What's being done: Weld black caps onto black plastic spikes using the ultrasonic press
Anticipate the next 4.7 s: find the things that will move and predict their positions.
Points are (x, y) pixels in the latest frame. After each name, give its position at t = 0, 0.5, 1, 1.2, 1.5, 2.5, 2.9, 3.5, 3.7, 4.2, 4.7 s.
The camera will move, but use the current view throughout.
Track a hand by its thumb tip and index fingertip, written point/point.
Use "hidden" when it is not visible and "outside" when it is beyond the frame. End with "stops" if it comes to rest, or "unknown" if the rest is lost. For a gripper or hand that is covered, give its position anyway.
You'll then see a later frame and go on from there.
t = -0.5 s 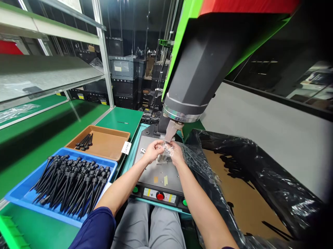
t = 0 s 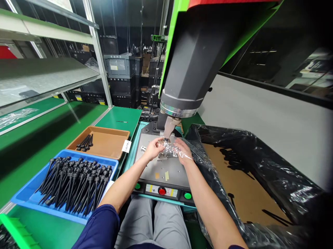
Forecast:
left hand: (165, 148)/(164, 138) (166, 147)/(164, 138) (166, 148)/(165, 138) (166, 148)/(163, 137) (165, 149)/(160, 138) (136, 183)/(131, 172) (135, 183)/(131, 172) (150, 169)/(150, 162) (160, 157)/(156, 149) (164, 148)/(162, 149) (165, 143)/(162, 144)
right hand: (175, 143)/(176, 139) (185, 144)/(186, 143) (193, 149)/(196, 148) (187, 156)/(191, 155) (185, 162)/(189, 161) (188, 195)/(194, 184) (187, 195)/(195, 184) (193, 190)/(193, 184) (190, 182)/(187, 177) (172, 154)/(173, 148) (165, 140)/(165, 138)

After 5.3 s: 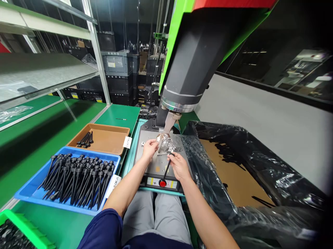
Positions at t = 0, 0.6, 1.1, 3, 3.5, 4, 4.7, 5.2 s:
black plastic spike: (168, 168) (169, 165) (53, 162) hidden hidden hidden hidden hidden
black plastic spike: hidden hidden hidden hidden hidden (189, 234) (157, 190) (159, 189)
small black cap: hidden hidden hidden hidden hidden hidden (150, 176) (157, 180)
left hand: (159, 142)/(156, 141) (167, 173)/(167, 172) (59, 166)/(61, 163) unknown
right hand: (170, 155)/(171, 153) (167, 164)/(168, 158) (171, 173)/(170, 167) unknown

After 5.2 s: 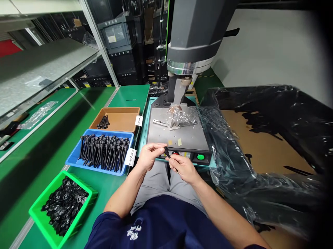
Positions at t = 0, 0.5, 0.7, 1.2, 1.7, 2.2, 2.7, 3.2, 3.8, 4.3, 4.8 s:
clear plastic film: (183, 117) (183, 117) (183, 117) (181, 117) (179, 114) (179, 111) (179, 112) (180, 113) (181, 114) stops
black plastic spike: (169, 156) (177, 161) (181, 157) (188, 139) (183, 122) (176, 113) (175, 114) (177, 109) stops
small black cap: (166, 149) (171, 146) (177, 143) (187, 127) (184, 115) (178, 107) stops
left hand: (164, 149)/(164, 148) (171, 148)/(171, 143) (177, 146)/(177, 142) (171, 120)/(169, 116) (175, 111)/(172, 111) (175, 107)/(172, 105) (174, 109)/(172, 108) (175, 111)/(173, 109) (174, 111)/(173, 110) (165, 113)/(164, 112) (153, 149)/(148, 141)
right hand: (169, 159)/(170, 166) (174, 153)/(173, 159) (180, 144)/(173, 143) (186, 125)/(186, 126) (183, 117)/(183, 113) (177, 109)/(177, 105) (177, 108)/(175, 107) (184, 110)/(184, 106) (187, 116)/(187, 113) (190, 133)/(188, 132) (201, 155)/(211, 148)

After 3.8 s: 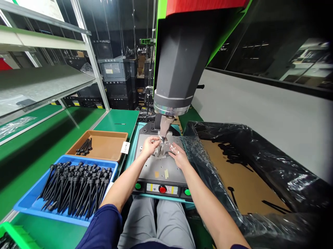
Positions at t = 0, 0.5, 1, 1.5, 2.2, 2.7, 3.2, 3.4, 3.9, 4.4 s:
black plastic spike: (163, 140) (163, 140) (163, 140) hidden hidden hidden hidden (163, 142) (163, 156) (161, 165)
small black cap: (163, 138) (163, 138) (163, 138) hidden hidden hidden hidden (164, 139) (167, 147) (161, 164)
left hand: (160, 141)/(159, 140) (151, 143)/(151, 141) (138, 182)/(133, 172) (136, 184)/(133, 173) (143, 170)/(144, 167) (160, 142)/(157, 143) (160, 140)/(157, 142) (159, 139)/(157, 140) (156, 141)/(154, 143) unknown
right hand: (172, 147)/(172, 143) (175, 165)/(174, 163) (188, 190)/(196, 181) (189, 192)/(196, 181) (190, 190)/(195, 181) (174, 169)/(173, 165) unknown

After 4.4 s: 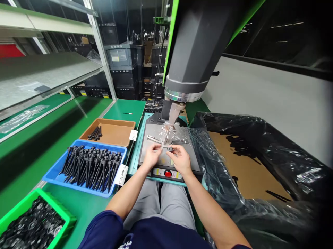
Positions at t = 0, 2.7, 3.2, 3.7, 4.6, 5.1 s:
small black cap: hidden hidden (132, 160) (154, 163) (168, 171) (171, 171)

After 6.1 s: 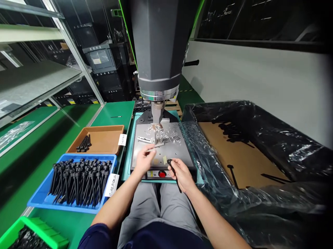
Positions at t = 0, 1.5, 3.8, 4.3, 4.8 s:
black plastic spike: (175, 176) (161, 145) (159, 129) stops
small black cap: (170, 162) hidden (159, 127) stops
left hand: (156, 151)/(156, 146) (157, 131)/(153, 130) (153, 134)/(151, 130) (152, 136)/(151, 130) (151, 136)/(149, 131)
right hand: (171, 161)/(170, 162) (163, 136)/(163, 132) (158, 130)/(160, 124) (165, 142)/(169, 133) (165, 143)/(167, 135)

